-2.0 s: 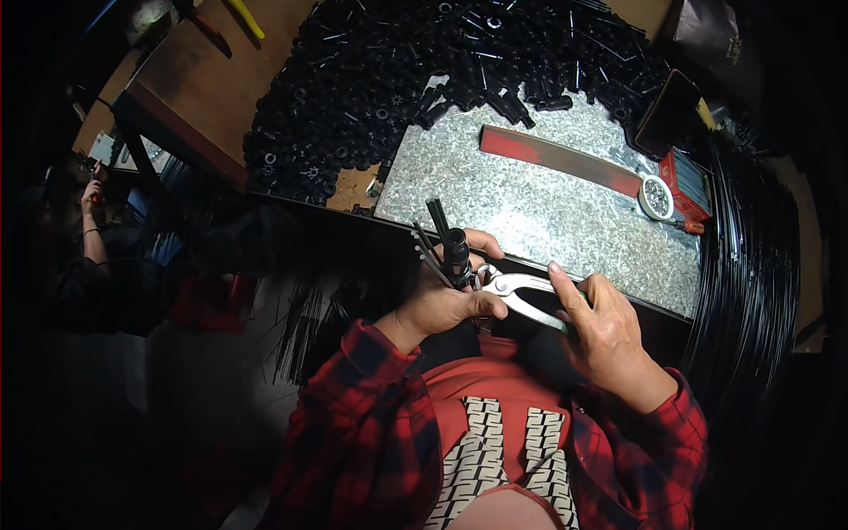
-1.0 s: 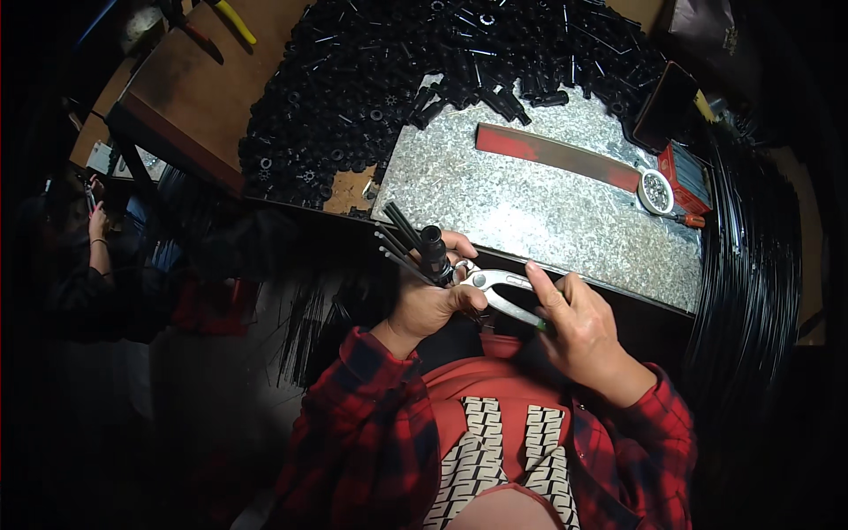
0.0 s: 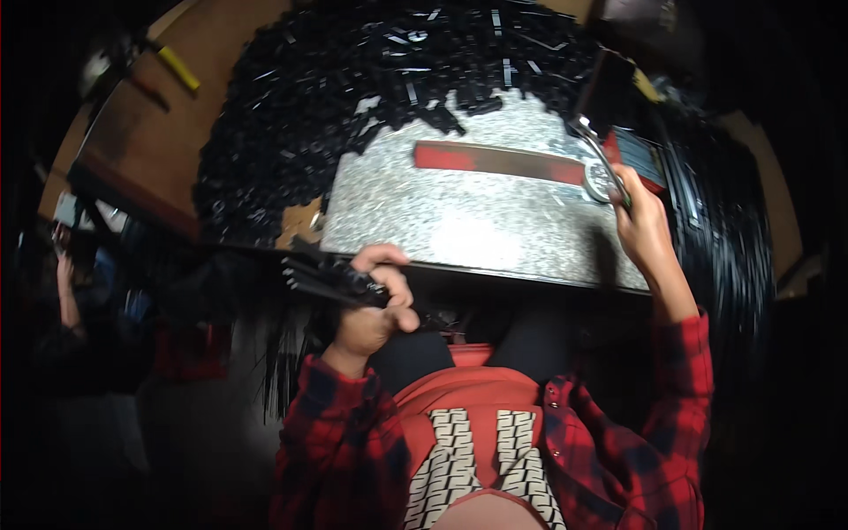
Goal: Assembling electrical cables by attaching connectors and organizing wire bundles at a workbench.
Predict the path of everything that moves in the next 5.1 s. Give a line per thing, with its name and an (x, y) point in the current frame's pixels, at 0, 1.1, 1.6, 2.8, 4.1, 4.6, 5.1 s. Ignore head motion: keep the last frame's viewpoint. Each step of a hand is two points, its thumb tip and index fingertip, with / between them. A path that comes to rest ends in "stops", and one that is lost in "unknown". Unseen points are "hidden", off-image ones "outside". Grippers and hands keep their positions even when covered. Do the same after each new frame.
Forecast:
green-handled steel pincers: (606, 166) (599, 145) (534, 260) (511, 316) (457, 289) (461, 287) (466, 282)
bundle of black ribs with plastic runner: (347, 284) (385, 276) (435, 287) (426, 289) (367, 270) stops
left hand: (413, 325)/(398, 257) (458, 325)/(425, 236) (500, 342)/(463, 251) (487, 356)/(464, 257) (424, 317)/(419, 262) (433, 312)/(425, 266) (442, 312)/(421, 260)
right hand: (618, 192)/(616, 168) (616, 167)/(624, 166) (483, 298)/(480, 291) (457, 309)/(467, 294) (509, 295)/(472, 255) (515, 299)/(474, 255) (518, 288)/(477, 249)

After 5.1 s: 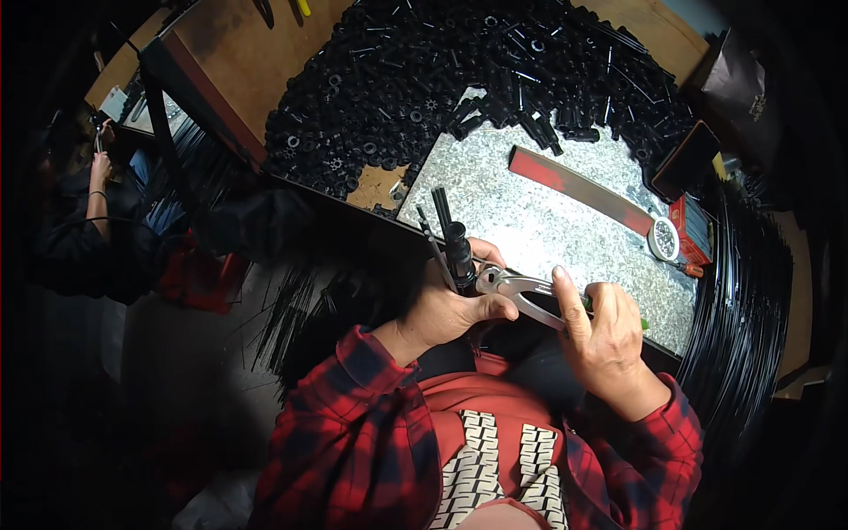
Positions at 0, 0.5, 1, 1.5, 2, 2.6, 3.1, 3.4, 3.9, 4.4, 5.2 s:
green-handled steel pincers: (535, 295) (545, 298) (536, 308) (541, 325) (545, 324) (544, 317) (532, 314) (514, 319) (545, 362) (552, 383) (552, 359)
bundle of black ribs with plastic runner: (453, 253) (453, 255) (435, 256) (444, 264) (448, 263) (445, 263) (436, 262) (428, 270) (466, 322) (491, 319) (460, 236)
left hand: (513, 317)/(499, 261) (519, 319)/(501, 265) (508, 322)/(486, 264) (500, 341)/(502, 276) (509, 340)/(504, 279) (499, 341)/(500, 270) (498, 335)/(492, 281) (490, 337)/(475, 277) (490, 396)/(509, 321) (498, 391)/(529, 323) (492, 306)/(511, 260)
right hand: (575, 315)/(561, 268) (589, 319)/(566, 264) (573, 331)/(556, 275) (585, 347)/(573, 297) (588, 345)/(578, 295) (587, 339)/(575, 283) (576, 334)/(561, 281) (545, 339)/(541, 292) (589, 393)/(576, 326) (588, 421)/(520, 398) (585, 405)/(522, 377)

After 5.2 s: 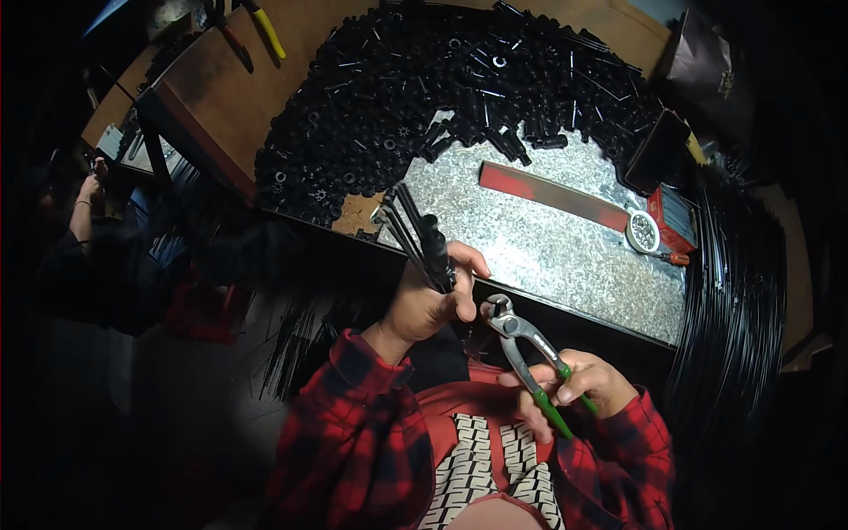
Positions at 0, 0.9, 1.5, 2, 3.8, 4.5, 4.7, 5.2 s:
green-handled steel pincers: (530, 358) (550, 315) (547, 323) (544, 325) (622, 218) (638, 210) (633, 210) (581, 293)
bundle of black ribs with plastic runner: (427, 249) (485, 280) (482, 286) (480, 287) (448, 293) (450, 293) (463, 286) (494, 298)
left hand: (457, 309)/(480, 268) (528, 339)/(510, 289) (520, 350)/(506, 297) (520, 353)/(505, 304) (500, 340)/(483, 284) (501, 338)/(487, 283) (510, 319)/(496, 273) (531, 353)/(515, 279)
right hand: (567, 399)/(503, 378) (593, 341)/(586, 275) (578, 349)/(567, 288) (569, 352)/(558, 289) (640, 237)/(643, 233) (650, 236)/(656, 230) (610, 230)/(611, 229) (517, 317)/(521, 311)

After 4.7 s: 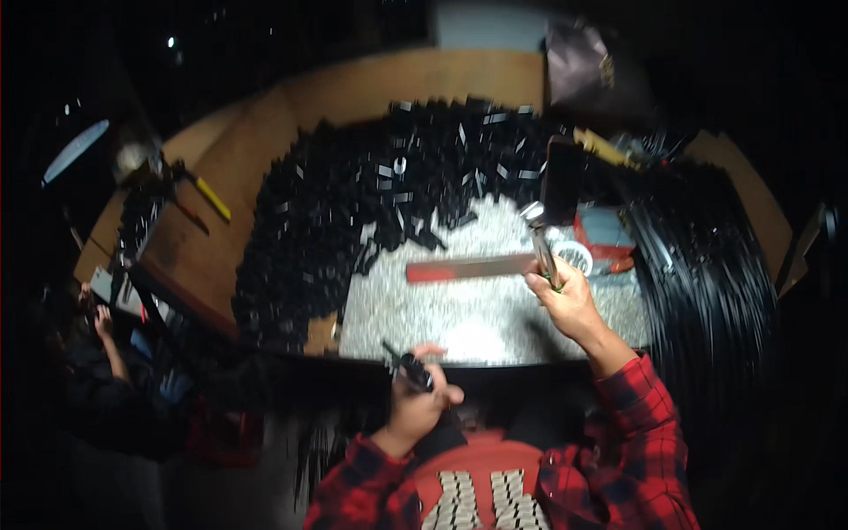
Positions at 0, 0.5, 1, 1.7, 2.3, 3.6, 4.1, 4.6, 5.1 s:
green-handled steel pincers: (545, 250) (488, 350) (481, 350) (433, 354) (445, 394) (444, 387) (451, 389) (452, 391) (477, 343)
bundle of black ribs with plastic runner: (412, 370) (433, 373) (425, 373) (396, 377) (381, 380) (384, 375) (374, 379) (369, 379) (312, 367)
left hand: (461, 385)/(437, 352) (472, 408)/(450, 352) (460, 412)/(444, 351) (435, 419)/(430, 353) (430, 420)/(424, 374) (444, 400)/(424, 366) (431, 416)/(423, 371) (433, 393)/(423, 378) (282, 383)/(354, 341)
right hand: (528, 278)/(530, 276) (454, 383)/(455, 378) (449, 385)/(446, 379) (429, 393)/(437, 383) (498, 398)/(453, 365) (497, 386)/(452, 355) (506, 390)/(457, 363) (495, 397)/(450, 366) (498, 364)/(485, 316)

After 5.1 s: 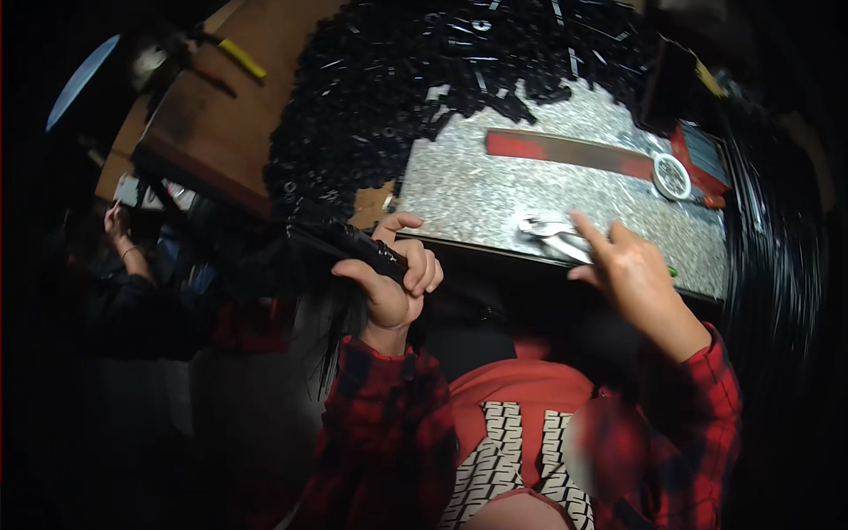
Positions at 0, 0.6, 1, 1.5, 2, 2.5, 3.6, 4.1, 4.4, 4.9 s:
green-handled steel pincers: (572, 244) (712, 284) stops
bundle of black ribs with plastic runner: (364, 249) (491, 286) (622, 304) (566, 301) (611, 258) (620, 264) (611, 235) (584, 228) stops
round black plastic notched cap: hidden hidden hidden hidden hidden hidden (347, 155) (566, 151) (575, 161) (577, 170)
left hand: (323, 270)/(420, 220) (313, 255)/(377, 228) (559, 331)/(568, 328) (577, 236)/(561, 178) (616, 269)/(604, 247) (629, 221)/(619, 209) (360, 152)/(352, 146) (550, 165)/(563, 135) (560, 175)/(577, 141) (567, 191)/(581, 158)
right hand: (582, 275)/(579, 213) (594, 327)/(596, 269) (609, 312)/(611, 304) (525, 330)/(551, 327) (586, 293)/(611, 272) (610, 248)/(608, 223) (614, 219)/(630, 232) (591, 209)/(584, 204) (592, 210)/(591, 206) (582, 212)/(585, 217)

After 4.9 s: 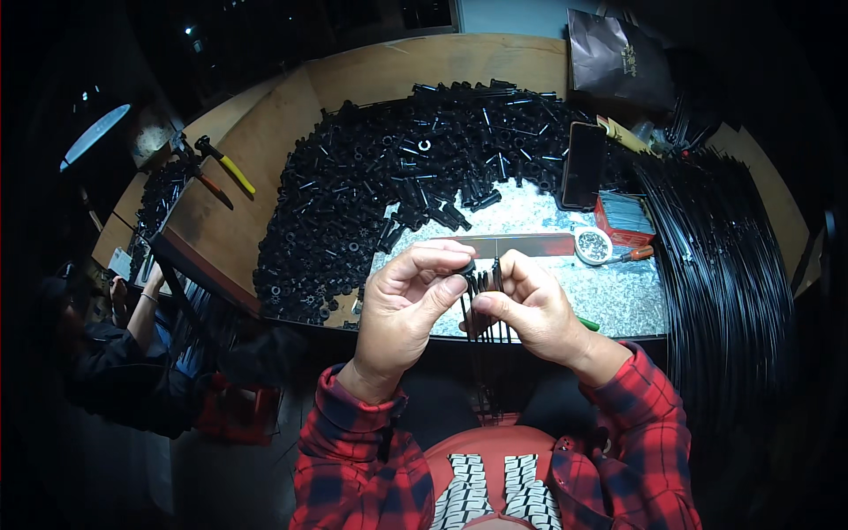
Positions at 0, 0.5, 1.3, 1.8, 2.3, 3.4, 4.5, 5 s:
green-handled steel pincers: (583, 321) (583, 321) (583, 321) (583, 321) (583, 321) (543, 314) (529, 309) (544, 287)
bundle of black ribs with plastic runner: (484, 305) (483, 306) (481, 346) (467, 308) (451, 320) (414, 329) (404, 344) (427, 357)
round black plastic notched cap: (464, 268) (465, 268) (471, 299) (435, 269) (431, 291) (409, 319) (397, 337) (416, 344)
left hand: (460, 283)/(465, 259) (455, 279)/(463, 260) (456, 311)/(472, 280) (454, 285)/(434, 247) (443, 307)/(443, 278) (433, 311)/(415, 306) (420, 322)/(403, 307) (444, 333)/(428, 312)
right hand: (480, 295)/(486, 298) (478, 292)/(472, 295) (472, 321)/(470, 334) (449, 300)/(468, 299) (443, 316)/(465, 310) (500, 340)/(513, 332) (537, 333)/(551, 320) (556, 317)/(563, 315)

